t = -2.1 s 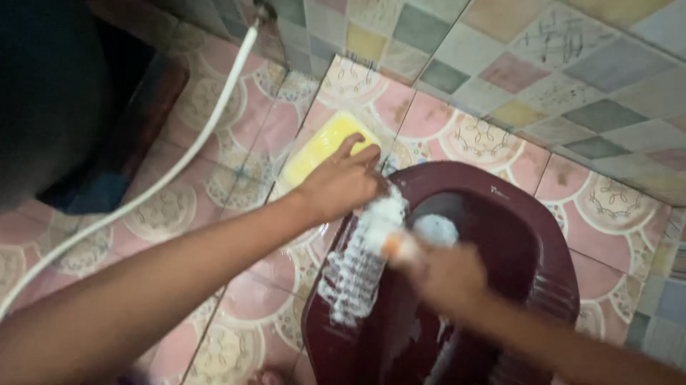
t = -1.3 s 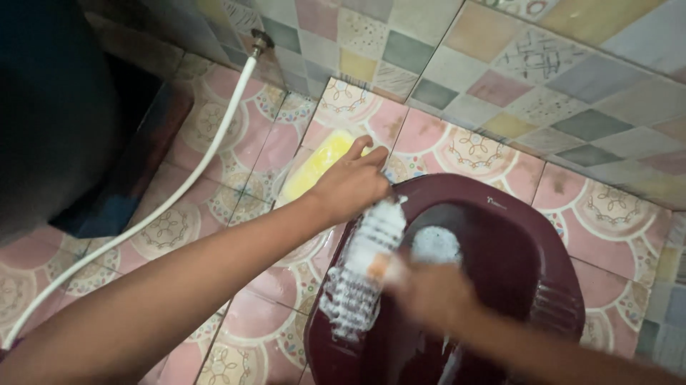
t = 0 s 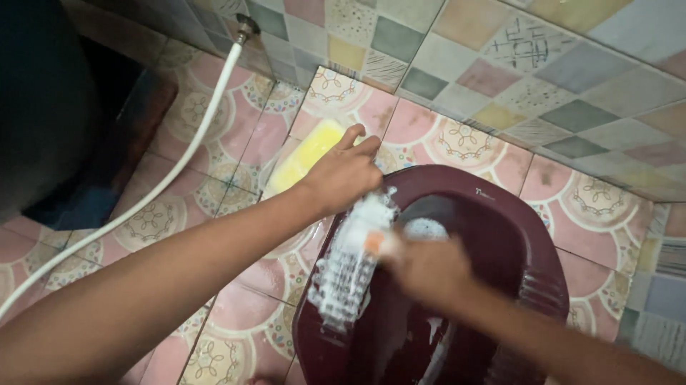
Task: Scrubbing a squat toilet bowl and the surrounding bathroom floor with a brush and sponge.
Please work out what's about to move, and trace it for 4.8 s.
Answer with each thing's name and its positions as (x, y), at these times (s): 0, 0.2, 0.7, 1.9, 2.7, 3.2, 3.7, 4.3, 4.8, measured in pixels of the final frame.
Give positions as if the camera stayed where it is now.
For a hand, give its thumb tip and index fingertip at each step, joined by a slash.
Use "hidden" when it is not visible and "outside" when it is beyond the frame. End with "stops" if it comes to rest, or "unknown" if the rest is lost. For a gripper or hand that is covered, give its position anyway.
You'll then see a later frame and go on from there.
white scrub brush with orange dot: (379, 244) (374, 252) (374, 305) (378, 253) (387, 232) (381, 250) (368, 304) (398, 216) (393, 261)
left hand: (363, 182)/(362, 186) (364, 182)/(369, 187) (366, 184)/(372, 186) (363, 182)/(368, 186) (364, 182)/(374, 189) (363, 180)/(367, 184) (370, 178)/(371, 179) (378, 183)/(384, 185) (384, 180)/(382, 180)
right hand: (381, 266)/(389, 241) (383, 264)/(401, 262) (388, 308)/(395, 285) (389, 267)/(402, 258) (388, 244)/(400, 230) (389, 250)/(403, 233) (380, 306)/(390, 287) (393, 232)/(408, 231) (397, 272)/(400, 252)

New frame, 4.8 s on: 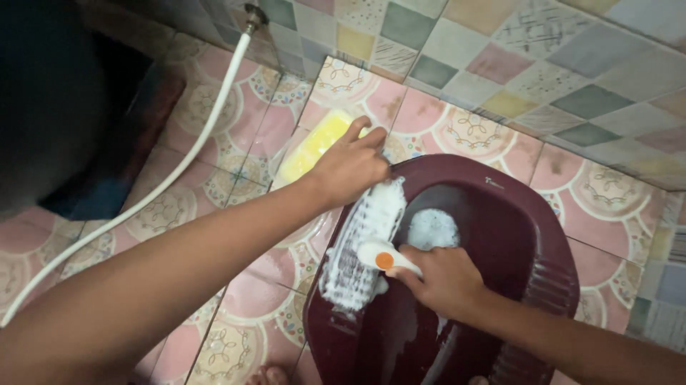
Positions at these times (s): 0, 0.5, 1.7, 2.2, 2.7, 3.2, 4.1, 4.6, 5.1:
white scrub brush with orange dot: (388, 260) (381, 244) (388, 250) (405, 263) (403, 266) (398, 276) (381, 279) (394, 300) (376, 297)
left hand: (376, 178)/(374, 178) (365, 177)/(375, 184) (373, 177)/(376, 184) (377, 178)/(385, 186) (377, 182)/(382, 187) (364, 193)/(362, 197) (366, 180)/(369, 173) (359, 182)/(373, 174) (358, 180)/(370, 174)
right hand: (393, 270)/(395, 250) (387, 256)/(396, 244) (386, 258)/(394, 241) (406, 273)/(412, 254) (407, 277)/(418, 260) (405, 287)/(415, 272) (384, 289)/(398, 276) (399, 312)/(410, 292) (381, 308)/(390, 288)

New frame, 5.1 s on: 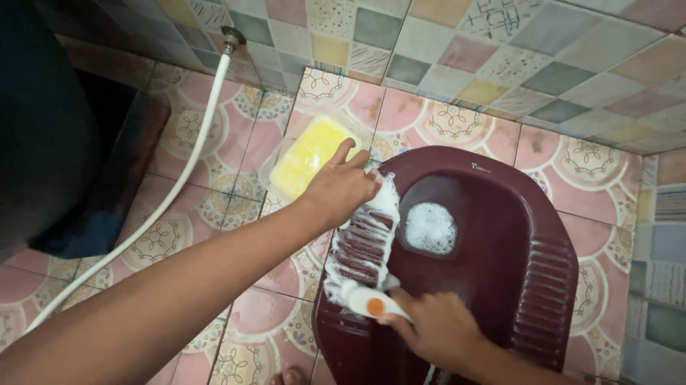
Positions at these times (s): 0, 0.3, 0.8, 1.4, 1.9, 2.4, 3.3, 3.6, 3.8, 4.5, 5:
white scrub brush with orange dot: (378, 307) (325, 281) (340, 261) (432, 233) (422, 228) (384, 261) (375, 274) (376, 270) (394, 230) (396, 260) (389, 266)
left hand: (353, 192)/(364, 185) (357, 191)/(368, 182) (357, 192)/(365, 186) (365, 237)/(364, 172) (334, 230)/(357, 174) (333, 208)/(369, 178) (339, 197)/(370, 178) (337, 198)/(368, 172) (344, 200)/(365, 181) (333, 197)/(354, 180) (345, 196)/(358, 185)
right hand: (384, 318)/(392, 296) (331, 294)/(352, 283) (346, 273)/(366, 261) (427, 250)/(431, 238) (419, 241)/(421, 249) (386, 272)/(402, 267) (381, 290)/(390, 267) (387, 279)/(396, 260) (390, 257)/(397, 239) (392, 271)/(402, 260) (391, 277)/(398, 271)

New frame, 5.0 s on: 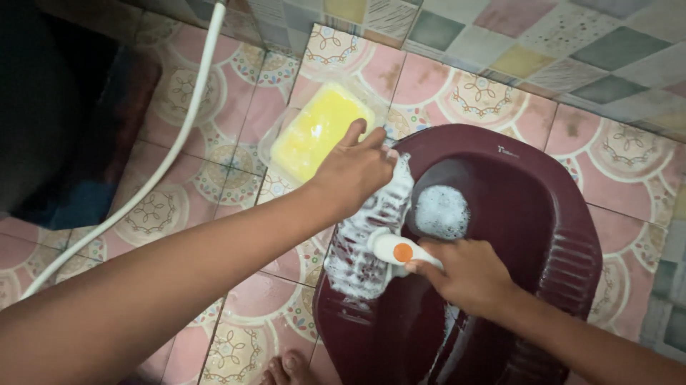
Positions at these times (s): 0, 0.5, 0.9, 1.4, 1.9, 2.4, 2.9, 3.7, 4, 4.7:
white scrub brush with orange dot: (406, 252) (384, 239) (422, 182) (429, 157) (500, 145) (481, 152) (457, 160) (618, 320) (558, 324) (574, 297)
left hand: (365, 174)/(380, 163) (358, 174)/(372, 165) (359, 173)/(396, 136) (362, 179)/(384, 153) (375, 176)/(394, 147) (380, 169)/(401, 150) (404, 162)/(406, 163) (517, 230)/(532, 236) (516, 216)/(522, 221) (525, 221)/(535, 230)
right hand: (408, 264)/(415, 258) (384, 254)/(399, 251) (420, 197)/(432, 193) (424, 171)/(440, 178) (484, 153)/(495, 164) (478, 163)/(483, 178) (453, 172)/(464, 183) (607, 339)/(619, 340) (550, 342)/(555, 352) (559, 292)/(557, 295)

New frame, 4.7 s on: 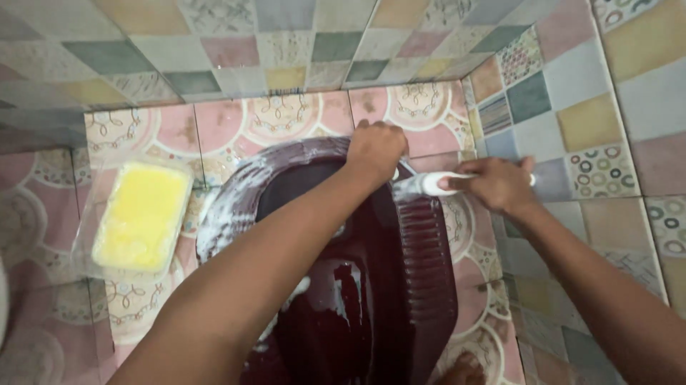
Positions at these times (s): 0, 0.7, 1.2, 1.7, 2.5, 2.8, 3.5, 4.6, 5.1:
white scrub brush with orange dot: (456, 183) (433, 202) (424, 256) (416, 241) (421, 259) (429, 268) (428, 215) (452, 245) (409, 259)
left hand: (386, 158)/(397, 158) (391, 175)/(405, 171) (384, 173)/(403, 170) (382, 171)/(404, 172) (384, 169)/(398, 172) (384, 170)/(400, 172) (381, 178)/(404, 177) (379, 172)/(401, 172) (372, 171)/(393, 170)
right hand: (441, 188)/(451, 190) (422, 203)/(438, 209) (427, 240)/(422, 236) (409, 239)/(423, 233) (423, 241)/(424, 248) (438, 243)/(437, 250) (438, 200)/(445, 216) (463, 233)/(465, 246) (424, 242)/(428, 252)

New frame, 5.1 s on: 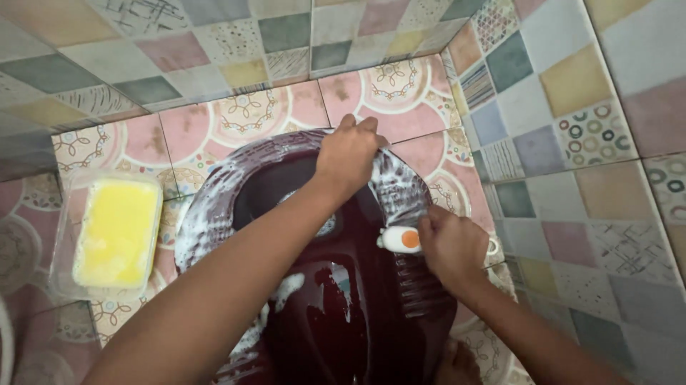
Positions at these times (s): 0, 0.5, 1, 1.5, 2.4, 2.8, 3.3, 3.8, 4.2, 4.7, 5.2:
white scrub brush with orange dot: (417, 240) (437, 205) (394, 201) (422, 180) (446, 216) (450, 248) (451, 246) (454, 247) (459, 234) (453, 230) (429, 284)
left hand: (360, 155)/(383, 150) (350, 155)/(376, 146) (354, 156)/(380, 148) (357, 158)/(384, 149) (369, 153)/(398, 146) (412, 191)/(404, 136) (438, 206)/(412, 129) (416, 209)/(416, 129) (440, 208)/(411, 128) (401, 202)/(397, 123) (395, 196)/(389, 116)
right hand: (429, 220)/(436, 229) (448, 187)/(450, 206) (413, 176)/(418, 188) (428, 160)/(431, 171) (463, 195)/(462, 209) (460, 226)/(468, 241) (463, 224)/(468, 236) (466, 225)/(469, 238) (470, 216)/(472, 227) (464, 201)/(464, 213) (433, 251)/(440, 255)

